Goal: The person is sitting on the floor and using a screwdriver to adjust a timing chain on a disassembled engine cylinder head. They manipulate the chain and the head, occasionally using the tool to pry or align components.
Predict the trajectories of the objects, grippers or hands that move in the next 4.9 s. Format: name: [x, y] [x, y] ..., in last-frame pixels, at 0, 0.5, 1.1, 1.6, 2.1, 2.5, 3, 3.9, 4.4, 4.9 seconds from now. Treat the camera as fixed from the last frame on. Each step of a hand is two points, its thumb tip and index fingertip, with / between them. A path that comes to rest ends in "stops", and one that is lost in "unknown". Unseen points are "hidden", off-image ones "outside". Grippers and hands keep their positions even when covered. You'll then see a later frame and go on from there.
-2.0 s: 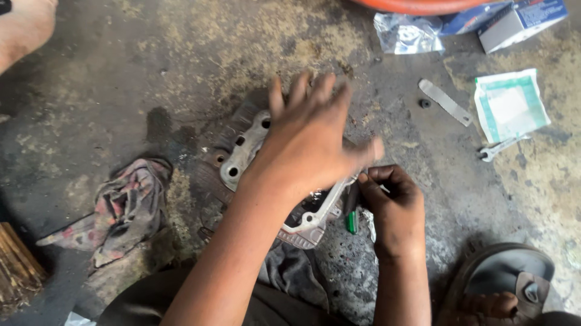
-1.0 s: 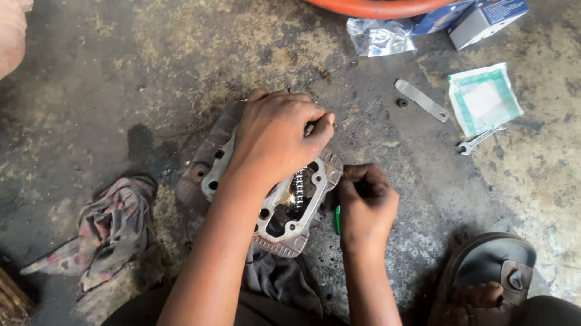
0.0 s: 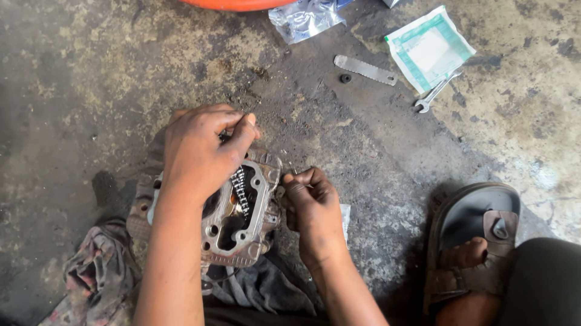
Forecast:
metal cylinder head with timing chain: [218, 201] [220, 200] [221, 201] [220, 203] [217, 204] [220, 195] [204, 199] [200, 197] stops
folded dark sandpaper strip: [284, 192] [282, 183] [294, 177] [290, 189] [290, 190] [292, 187] [299, 190] [286, 158] [263, 186] [266, 170]
left hand: [254, 116]/[251, 132] [255, 118]/[245, 119] [246, 118]/[240, 119] [244, 122]/[239, 129] [241, 125]/[237, 129] [242, 127]/[235, 139] [202, 119]/[214, 134] [205, 119]/[214, 132] [212, 123]/[220, 126] [220, 121]/[227, 121]
right hand: [290, 176]/[295, 185] [286, 162]/[296, 182] [297, 149]/[297, 169] [295, 164]/[294, 180] [295, 163]/[294, 182] [294, 161]/[293, 180] [299, 164]/[299, 183] [284, 141]/[287, 148] [264, 157]/[273, 170] [269, 153]/[277, 166]

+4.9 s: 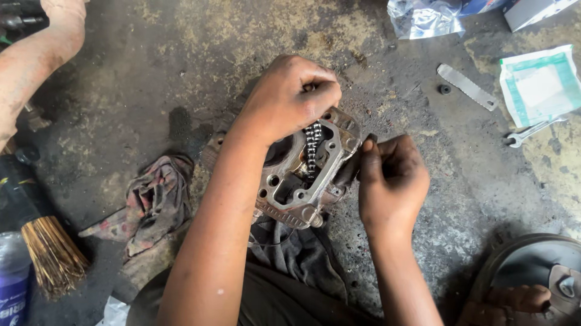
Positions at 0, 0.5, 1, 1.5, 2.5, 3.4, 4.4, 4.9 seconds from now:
metal cylinder head with timing chain: [290, 163] [300, 172] [283, 147] [283, 147] [291, 184] [286, 160] [292, 172] [298, 171]
folded dark sandpaper strip: [360, 158] [391, 153] [412, 141] [388, 140] [382, 171] [363, 176] [365, 166] [384, 174]
left hand: [338, 96]/[336, 98] [352, 104]/[350, 108] [155, 7]/outside outside [368, 148]/[346, 124] [370, 115]/[343, 117] [368, 139]/[352, 128] [366, 136]/[352, 122]
right hand: [369, 142]/[373, 158] [405, 127]/[405, 138] [429, 118]/[423, 127] [396, 128]/[397, 130] [393, 164]/[394, 164] [374, 156]/[377, 166] [373, 161]/[378, 176] [391, 160]/[395, 174]

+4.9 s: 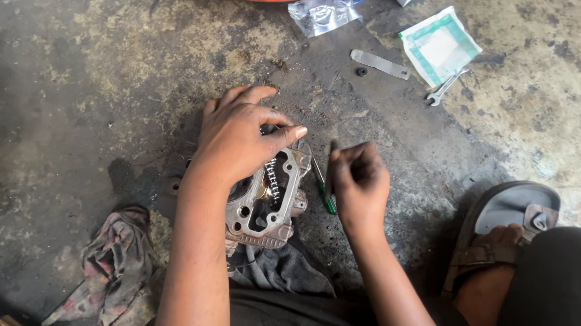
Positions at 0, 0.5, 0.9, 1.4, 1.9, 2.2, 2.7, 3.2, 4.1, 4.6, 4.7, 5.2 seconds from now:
metal cylinder head with timing chain: [250, 188] [253, 180] [253, 184] [257, 187] [264, 168] [267, 166] [264, 166] [265, 163] [262, 166] [260, 164] [256, 163] [250, 163]
folded dark sandpaper strip: [331, 166] [345, 153] [374, 149] [380, 149] [406, 143] [339, 157] [326, 160] [328, 144] [326, 154] [319, 141] [322, 149] [323, 146]
left hand: [304, 138]/[290, 128] [302, 138]/[286, 130] [303, 178]/[294, 131] [294, 177]/[288, 121] [282, 123]/[243, 93] [278, 126]/[241, 80] [275, 125]/[237, 92] [272, 124]/[241, 95] [276, 124]/[235, 92] [273, 123]/[234, 90] [271, 122]/[232, 89] [268, 120]/[231, 89]
right hand: [333, 152]/[340, 163] [348, 146]/[349, 157] [384, 136]/[381, 138] [390, 134]/[387, 136] [417, 127]/[412, 130] [343, 150]/[343, 153] [324, 148]/[331, 157] [329, 130]/[336, 145] [327, 145]/[337, 157] [318, 141]/[330, 153] [321, 144]/[330, 155] [324, 141]/[329, 151]

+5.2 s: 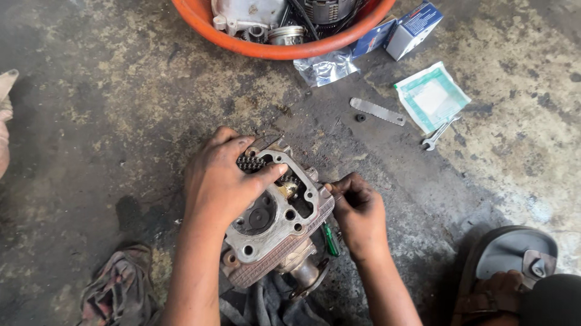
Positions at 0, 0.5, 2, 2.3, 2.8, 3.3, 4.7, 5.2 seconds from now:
folded dark sandpaper strip: [330, 194] [330, 199] [335, 216] [349, 195] [331, 199] [329, 198] [328, 212] [322, 201]
right hand: [332, 189]/[337, 199] [333, 194]/[335, 201] [339, 202]/[350, 211] [353, 186]/[353, 190] [333, 196]/[340, 201] [329, 196]/[337, 204] [327, 197]/[338, 208] [319, 193]/[336, 210]

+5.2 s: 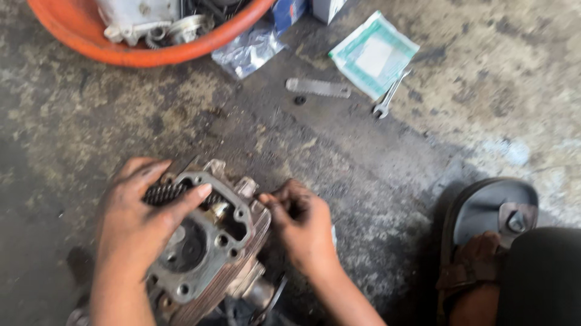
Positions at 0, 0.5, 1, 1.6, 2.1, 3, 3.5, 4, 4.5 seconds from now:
folded dark sandpaper strip: [269, 212] [271, 204] [311, 190] [287, 225] [282, 214] [284, 221] [281, 202] [286, 234] [299, 203]
right hand: [264, 204]/[286, 219] [271, 196]/[287, 211] [310, 175]/[314, 188] [285, 209]/[290, 209] [277, 200]/[282, 204] [284, 201]/[286, 206] [279, 194]/[285, 204] [286, 210]/[294, 215] [299, 190]/[301, 192]

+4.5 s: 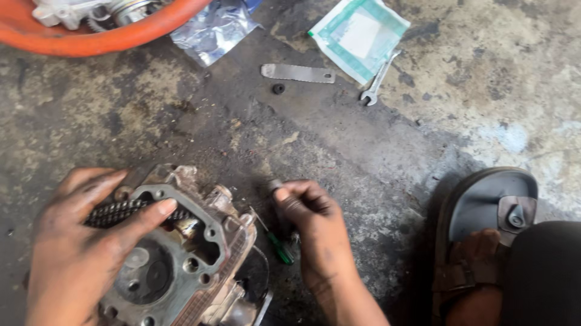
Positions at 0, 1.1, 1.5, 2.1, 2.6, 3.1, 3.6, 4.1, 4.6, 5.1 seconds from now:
metal cylinder head with timing chain: [165, 263] [175, 258] [190, 262] [188, 268] [182, 273] [183, 267] [185, 262] [184, 235] [176, 225] [174, 203]
folded dark sandpaper strip: [281, 206] [256, 200] [262, 194] [249, 180] [245, 185] [300, 178] [302, 179] [311, 175] [315, 178] [317, 174]
left hand: [168, 212]/[128, 184] [193, 212]/[153, 178] [219, 235]/[197, 180] [221, 238]/[199, 185] [217, 242]/[196, 189] [221, 233]/[196, 177] [222, 226]/[191, 177] [172, 176]/[138, 179] [138, 176]/[85, 196] [96, 200]/[63, 222]
right hand: [281, 192]/[283, 194] [253, 189]/[255, 190] [260, 176]/[265, 181] [251, 180]/[257, 187] [251, 185]/[255, 190] [306, 160]/[304, 164] [308, 161]/[306, 163] [319, 159]/[316, 160] [322, 160]/[320, 160] [325, 157]/[321, 157]

